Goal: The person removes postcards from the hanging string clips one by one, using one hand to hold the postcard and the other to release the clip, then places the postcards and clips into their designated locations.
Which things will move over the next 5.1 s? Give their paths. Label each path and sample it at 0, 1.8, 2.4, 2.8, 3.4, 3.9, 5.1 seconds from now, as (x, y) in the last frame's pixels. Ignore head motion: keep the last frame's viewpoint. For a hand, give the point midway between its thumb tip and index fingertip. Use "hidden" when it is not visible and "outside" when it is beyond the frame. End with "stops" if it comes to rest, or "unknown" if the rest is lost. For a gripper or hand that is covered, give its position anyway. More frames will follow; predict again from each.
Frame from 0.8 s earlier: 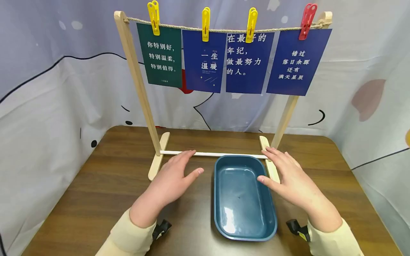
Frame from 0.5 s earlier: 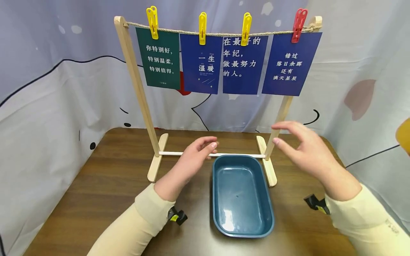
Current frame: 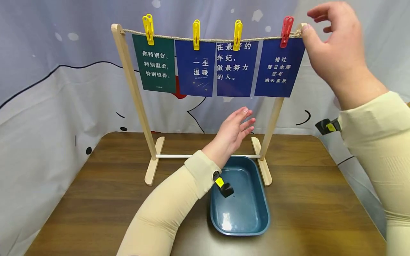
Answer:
red clip: (286, 32) hidden (270, 110) (236, 170) (227, 172) stops
blue postcard with small centered text: (279, 68) (275, 94) (219, 151) (187, 169) (176, 187) stops
left hand: (244, 110) (253, 116) (208, 167) (179, 182) (167, 195) (170, 197) (171, 196)

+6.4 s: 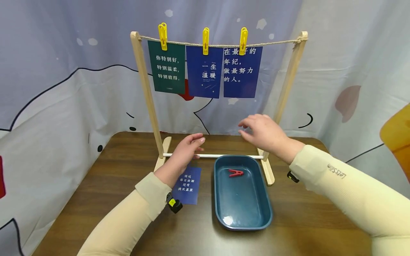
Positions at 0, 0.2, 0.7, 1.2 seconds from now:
left hand: (202, 137) (211, 122) (227, 102) (228, 98)
right hand: (236, 130) (244, 100) (256, 35) (243, 32)

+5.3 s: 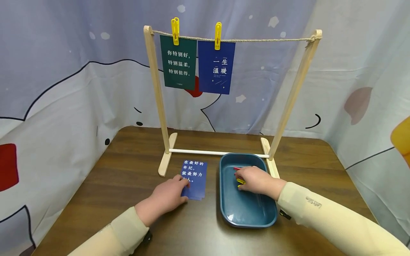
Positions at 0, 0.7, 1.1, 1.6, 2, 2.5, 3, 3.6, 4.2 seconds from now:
left hand: (188, 192) (190, 189) (190, 189) (190, 190) (190, 189) (190, 189) (200, 159) (206, 105) (206, 93)
right hand: (234, 182) (240, 183) (240, 183) (238, 183) (238, 183) (239, 175) (236, 132) (239, 43) (217, 27)

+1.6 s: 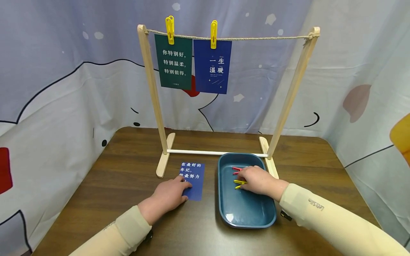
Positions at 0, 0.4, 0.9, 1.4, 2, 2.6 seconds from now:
left hand: (188, 190) (188, 190) (189, 190) (198, 159) (203, 105) (203, 93)
right hand: (236, 183) (236, 184) (237, 175) (234, 133) (236, 42) (213, 25)

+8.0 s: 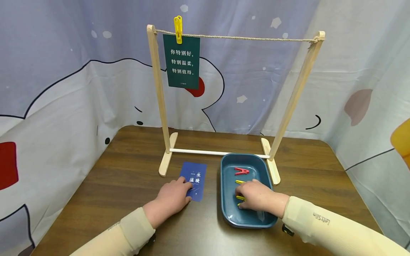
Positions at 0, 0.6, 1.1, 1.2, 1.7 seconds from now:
left hand: (190, 192) (198, 164) (184, 110) (181, 105) (181, 96)
right hand: (235, 201) (235, 170) (225, 93) (220, 76) (188, 26)

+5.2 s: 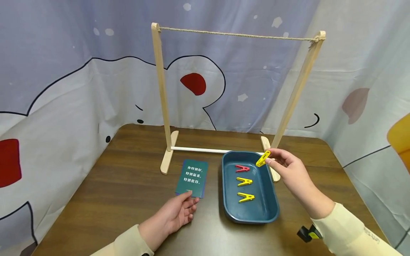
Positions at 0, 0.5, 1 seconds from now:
yellow clip: (263, 159) (254, 182) (248, 204)
right hand: (261, 155) (248, 178) (240, 204)

